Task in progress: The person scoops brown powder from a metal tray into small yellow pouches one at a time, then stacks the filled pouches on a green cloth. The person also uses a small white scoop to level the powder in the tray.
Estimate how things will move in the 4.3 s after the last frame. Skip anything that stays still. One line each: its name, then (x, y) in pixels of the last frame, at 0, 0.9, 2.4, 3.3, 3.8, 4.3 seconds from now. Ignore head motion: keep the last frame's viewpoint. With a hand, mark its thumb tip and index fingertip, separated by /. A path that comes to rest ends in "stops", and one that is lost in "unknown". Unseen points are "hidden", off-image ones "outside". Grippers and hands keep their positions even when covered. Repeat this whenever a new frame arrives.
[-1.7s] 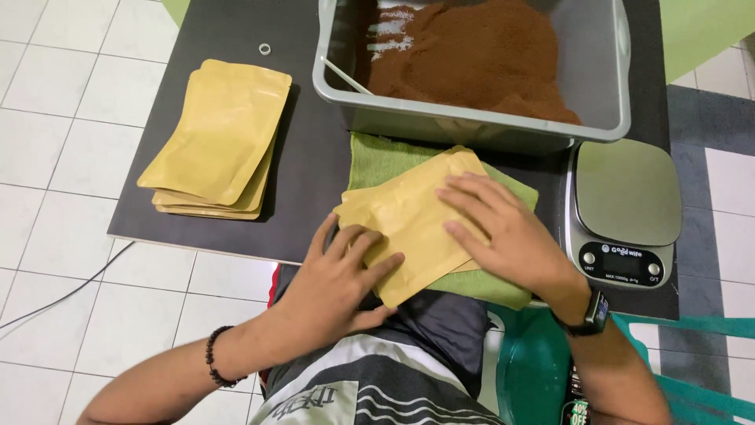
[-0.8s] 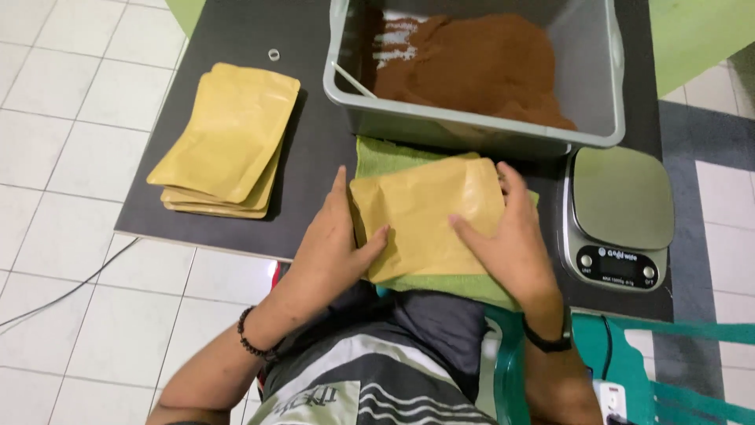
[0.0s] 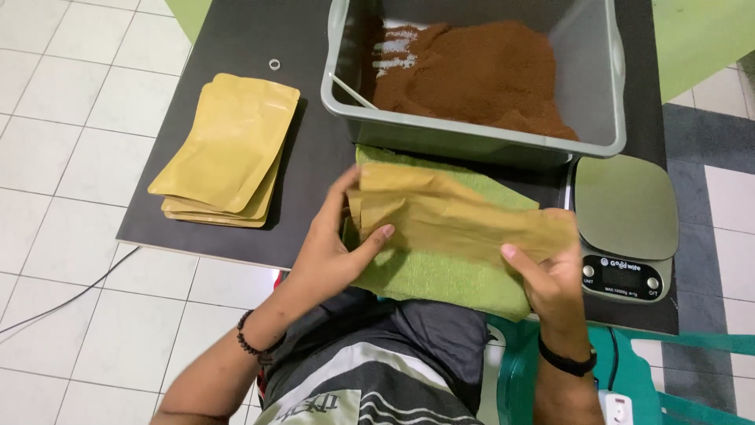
small stack of yellow pouches: (454, 218) (173, 169) (244, 169) (253, 184) (368, 259) (430, 232)
thick stack of yellow pouches: (229, 149) hidden (229, 130) (247, 169) (363, 314) hidden
left hand: (384, 229)/(359, 165) (151, 235)/(131, 197) (181, 196)/(127, 133) (198, 218)/(169, 174) (297, 275)/(321, 238) (383, 212)/(415, 221)
right hand: (507, 248)/(530, 216) (252, 149)/(233, 68) (302, 151)/(322, 105) (304, 196)/(299, 166) (435, 264)/(426, 229) (515, 239)/(534, 214)

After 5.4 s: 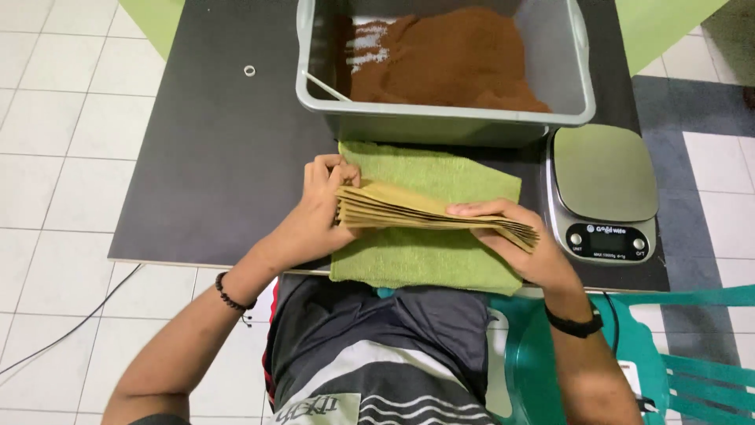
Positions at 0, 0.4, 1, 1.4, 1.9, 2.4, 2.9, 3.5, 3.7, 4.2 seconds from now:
small stack of yellow pouches: (434, 215) (439, 214) (410, 214) (411, 211) (404, 199) (417, 189) (426, 195) stops
small white plastic scoop: (329, 89) (329, 89) (329, 89) (329, 89) (329, 89) (329, 89) (329, 89) (354, 99) (356, 86) (398, 71)
left hand: (363, 226)/(357, 187) (394, 199)/(376, 181) (371, 201)/(347, 197) (372, 200)/(345, 182) (371, 187)/(334, 166) (386, 180)/(328, 135) (358, 56)/(336, 60) (330, 82)/(331, 80) (322, 66)/(324, 75) (366, 59)/(368, 73)
right hand: (471, 229)/(461, 215) (485, 201)/(496, 176) (499, 179)/(516, 147) (474, 195)/(473, 173) (474, 202)/(482, 178) (475, 211)/(497, 169) (464, 227)/(477, 187) (558, 140)/(554, 118) (563, 99)/(566, 79) outside

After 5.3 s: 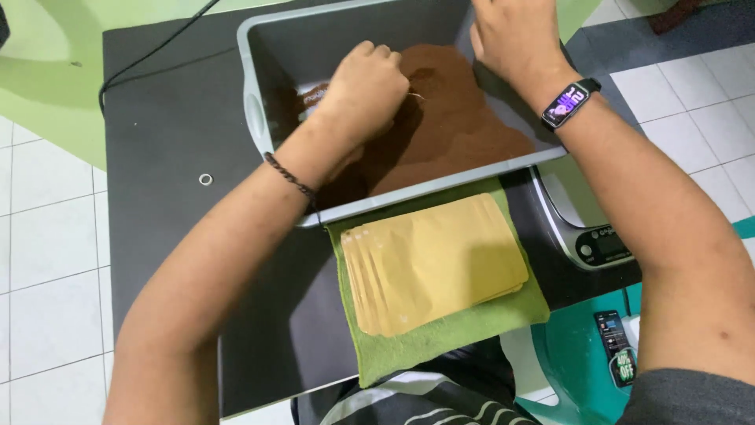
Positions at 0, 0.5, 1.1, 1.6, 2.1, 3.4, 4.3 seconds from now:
small white plastic scoop: (414, 96) (449, 67) (424, 65) (448, 68) hidden (445, 110) hidden
left hand: (391, 91)/(389, 95) (439, 58)/(429, 64) (405, 70)/(407, 63) (448, 75)/(429, 63) (427, 98)/(421, 92) (430, 100)/(414, 100) (403, 116)/(389, 107)
right hand: (483, 15)/(485, 5) outside (507, 1)/(506, 8) outside/(505, 9) outside/(503, 18) outside/(506, 19) outside

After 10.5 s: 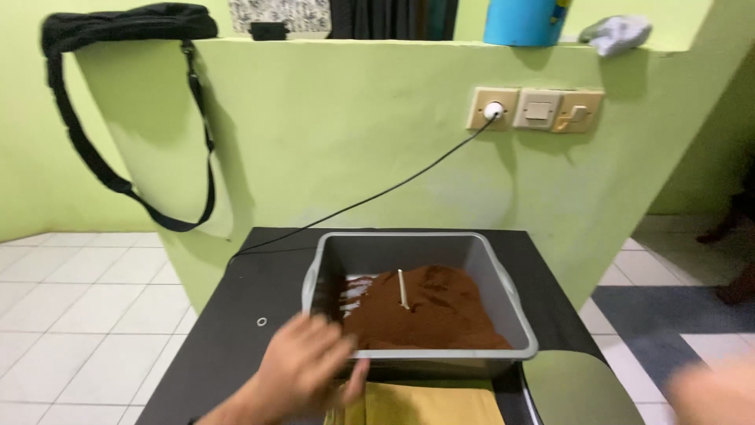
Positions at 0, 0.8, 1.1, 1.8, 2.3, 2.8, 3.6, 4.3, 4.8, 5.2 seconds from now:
small white plastic scoop: (402, 289) (403, 296) (418, 284) (446, 262) (457, 287) (446, 284) (457, 269) (460, 279) (462, 290) (468, 294)
left hand: (368, 357)/(348, 352) (390, 294)/(391, 277) (415, 271)/(408, 263) (436, 261)/(428, 256) (442, 284)/(439, 280) (434, 279)/(429, 274) (441, 269)/(438, 270) (448, 272)/(446, 278) (448, 273)/(447, 273) (452, 274)/(450, 271)
right hand: outside/(751, 343) (475, 241)/(484, 236) stops

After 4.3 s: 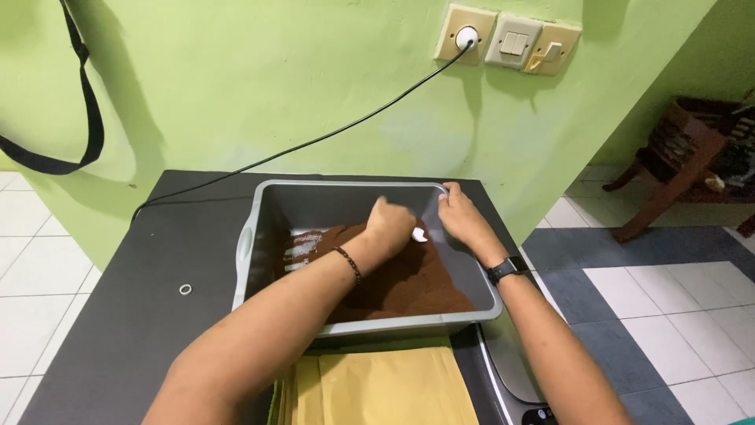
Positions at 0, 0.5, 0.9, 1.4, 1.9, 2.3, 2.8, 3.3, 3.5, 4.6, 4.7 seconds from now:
small white plastic scoop: (418, 234) (420, 245) (427, 250) (433, 258) (440, 270) (444, 273) (434, 255) (428, 250) (429, 241) (421, 237) (422, 232)
left hand: (406, 227)/(402, 232) (406, 227)/(405, 227) (411, 229)/(408, 225) (422, 240)/(422, 234) (432, 246)/(433, 243) (434, 251)/(435, 243) (423, 239)/(422, 234) (418, 230)/(418, 230) (416, 227)/(417, 228) (411, 224)/(413, 215) (410, 224)/(412, 213)

